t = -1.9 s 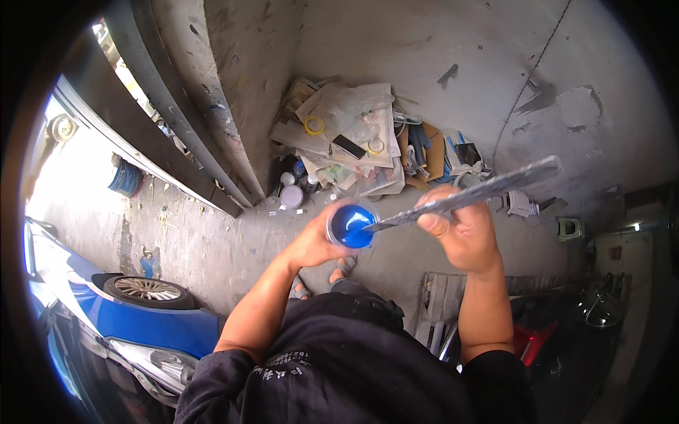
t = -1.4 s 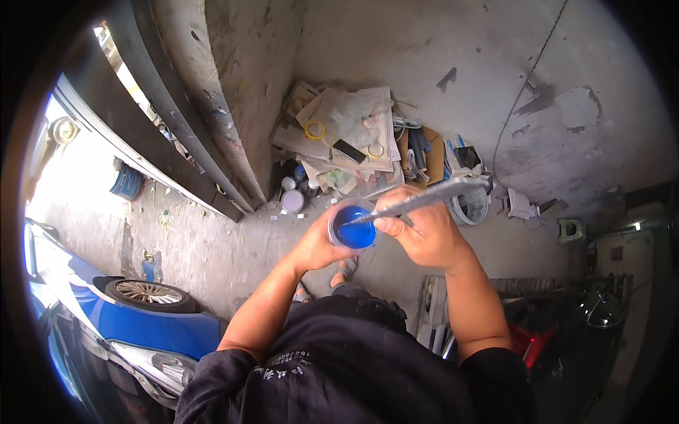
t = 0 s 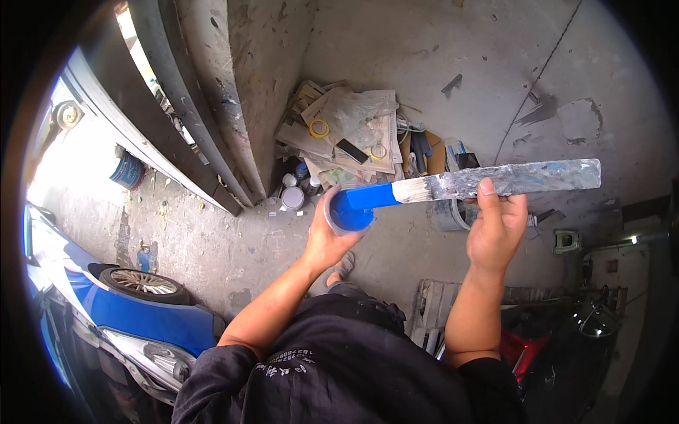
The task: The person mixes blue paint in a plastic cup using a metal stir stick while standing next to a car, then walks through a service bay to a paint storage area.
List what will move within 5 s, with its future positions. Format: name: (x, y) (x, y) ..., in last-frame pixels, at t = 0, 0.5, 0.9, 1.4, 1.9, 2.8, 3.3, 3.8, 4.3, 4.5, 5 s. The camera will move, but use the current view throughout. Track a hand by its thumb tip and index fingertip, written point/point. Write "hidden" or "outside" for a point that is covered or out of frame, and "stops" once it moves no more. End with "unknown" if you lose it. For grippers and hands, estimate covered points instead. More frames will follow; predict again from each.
clear plastic cup of blue paint: (349, 211) (358, 222) (358, 229) (361, 230) (365, 235) (346, 220) (318, 209) (256, 239) (178, 286) (156, 296) (119, 295)
flat metal stir stick: (469, 183) (458, 189) (456, 182) (437, 251) (469, 199) (443, 197) (406, 161) (281, 154) (125, 257) (96, 272) (76, 282)
left hand: (363, 230)/(335, 187) (367, 249)/(357, 198) (360, 257)/(362, 205) (362, 261)/(366, 210) (366, 263)/(370, 212) (357, 238)/(330, 194) (338, 224)/(294, 189) (280, 242)/(226, 241) (194, 281)/(160, 290) (169, 291)/(141, 303) (126, 279)/(108, 296)
right hand: (486, 182)/(487, 174) (421, 210)/(425, 205) (422, 209)/(423, 204) (403, 249)/(407, 236) (429, 223)/(434, 214) (412, 205)/(417, 201) (446, 141)/(442, 138) (296, 125)/(291, 118) (136, 276)/(130, 272) (111, 293)/(105, 291) (81, 289)/(77, 293)

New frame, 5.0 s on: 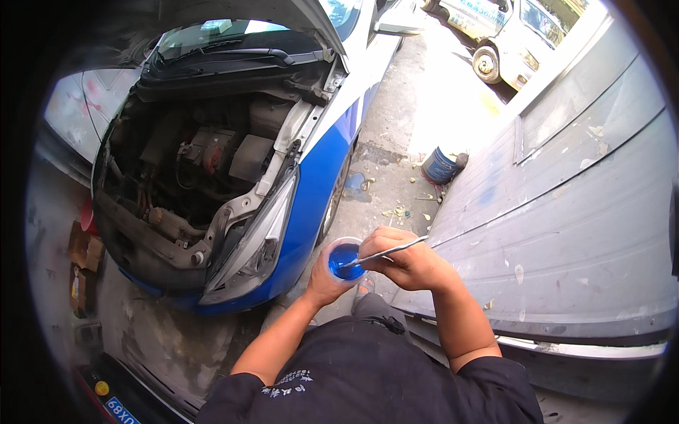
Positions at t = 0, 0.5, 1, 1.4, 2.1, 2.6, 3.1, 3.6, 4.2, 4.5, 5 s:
clear plastic cup of blue paint: (346, 261) (349, 204) (333, 162) (348, 160) (350, 150) (342, 154) (338, 156) (338, 157) (339, 156) (341, 154) (346, 152)
flat metal stir stick: (382, 253) (379, 120) (331, 92) (354, 99) (348, 101) (343, 107) (338, 112) (338, 114) (338, 114) (339, 113) (351, 110)
left hand: (363, 278)/(345, 240) (370, 212)/(340, 186) (351, 168)/(319, 152) (359, 156)/(334, 156) (358, 146)/(338, 152) (349, 150)/(331, 158) (346, 153)/(327, 163) (346, 153)/(328, 163) (348, 152)/(329, 163) (348, 150)/(330, 160) (355, 149)/(336, 156)
right hand: (371, 260)/(367, 253) (377, 149)/(369, 140) (334, 111)/(329, 105) (354, 112)/(352, 112) (351, 109)/(348, 110) (345, 101)/(342, 101) (341, 101)/(337, 101) (342, 102)/(340, 103) (341, 101)/(338, 102) (344, 102)/(341, 102) (355, 102)/(351, 102)

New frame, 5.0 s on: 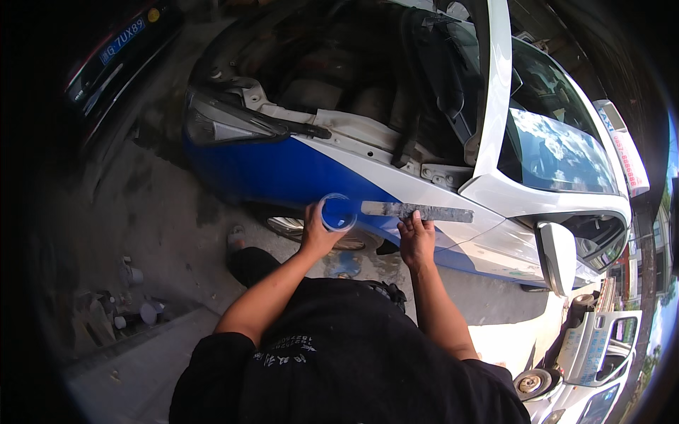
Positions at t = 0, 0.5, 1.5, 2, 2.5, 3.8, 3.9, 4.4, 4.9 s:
clear plastic cup of blue paint: (337, 213) (339, 235) (323, 231) (325, 230) (322, 230) (92, 166) (90, 161) (70, 142) (48, 156)
flat metal stir stick: (403, 210) (393, 226) (381, 234) (381, 231) (382, 228) (81, 82) (81, 77) (74, 77) (63, 113)
left hand: (347, 226)/(328, 198) (348, 248)/(337, 220) (333, 243)/(316, 217) (334, 242)/(316, 216) (334, 240)/(316, 216) (103, 160)/(84, 162) (100, 156)/(82, 159) (79, 135)/(64, 142) (54, 150)/(45, 155)
right hand: (417, 212)/(417, 208) (382, 229)/(384, 229) (397, 237)/(396, 238) (398, 235)/(396, 236) (397, 229)/(395, 229) (72, 101)/(77, 97) (72, 96)/(77, 93) unknown

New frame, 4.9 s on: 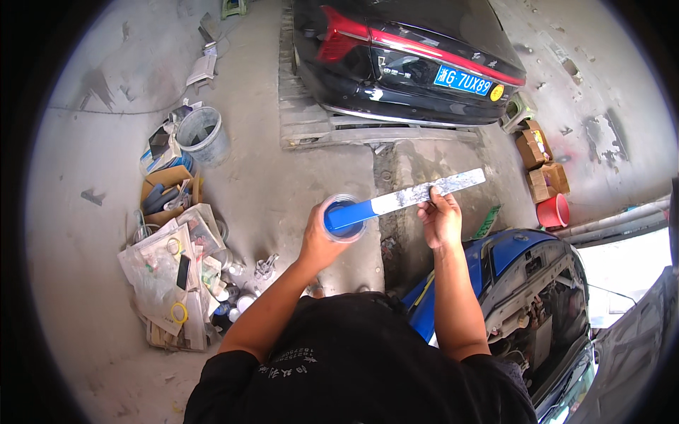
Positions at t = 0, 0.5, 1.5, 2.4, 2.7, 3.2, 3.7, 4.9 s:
clear plastic cup of blue paint: (343, 218) (349, 200) (361, 199) (355, 186) (353, 181) (352, 177) (349, 183) (298, 184)
flat metal stir stick: (406, 197) (400, 186) (437, 169) (418, 161) (428, 149) (413, 170) (435, 175) (393, 178)
left hand: (358, 232)/(337, 200) (363, 215)/(344, 184) (377, 213)/(357, 183) (371, 202)/(351, 168) (367, 196)/(347, 166) (369, 192)/(347, 161) (366, 198)/(346, 166) (315, 198)/(293, 167)
right hand: (435, 188)/(432, 188) (426, 176)/(423, 177) (460, 161)/(458, 163) (448, 154)/(448, 153) (460, 146)/(458, 142) (443, 164)/(438, 159) (460, 176)/(457, 168) (419, 177)/(417, 171)

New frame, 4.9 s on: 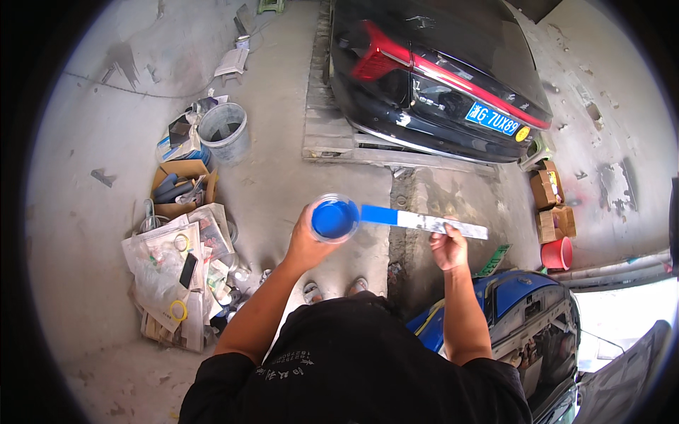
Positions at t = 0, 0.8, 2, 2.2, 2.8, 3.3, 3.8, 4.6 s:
clear plastic cup of blue paint: (333, 219) (313, 122) (249, 38) (252, 27) (255, 6) outside outside outside
flat metal stir stick: (422, 222) (370, 111) (304, 35) (303, 16) outside outside outside outside
left hand: (348, 237)/(329, 201) (326, 133)/(303, 111) (259, 40)/(247, 33) (261, 30)/(248, 24) (262, 7)/(252, 4) outside outside outside
right hand: (448, 225)/(446, 218) (395, 111)/(394, 105) (321, 30)/(323, 29) (320, 12)/(320, 12) outside outside outside outside

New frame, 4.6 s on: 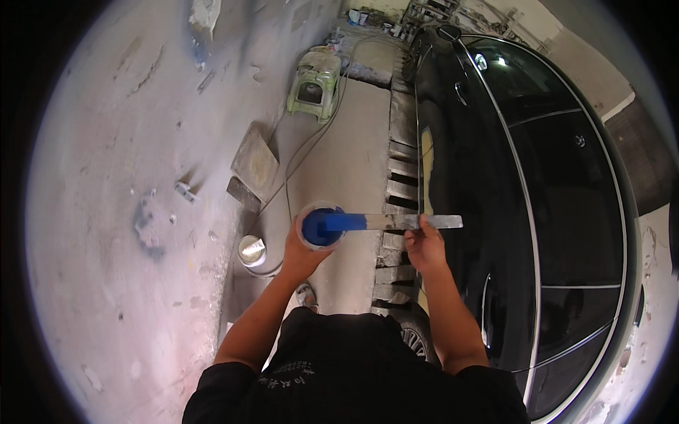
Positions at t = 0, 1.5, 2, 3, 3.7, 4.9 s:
clear plastic cup of blue paint: (320, 226) (361, 39) (371, 22) (375, 5) (390, 3) outside
flat metal stir stick: (393, 222) (423, 50) (423, 22) (405, 13) (404, 6) (423, 6)
left hand: (337, 242)/(315, 209) (368, 44)/(356, 34) (377, 26)/(368, 19) (380, 7)/(373, 4) (394, 5)/(389, 2) outside
right hand: (425, 216)/(419, 220) (437, 54)/(432, 53) (429, 23)/(426, 24) (411, 15)/(412, 13) (412, 7)/(411, 5) (428, 7)/(427, 7)

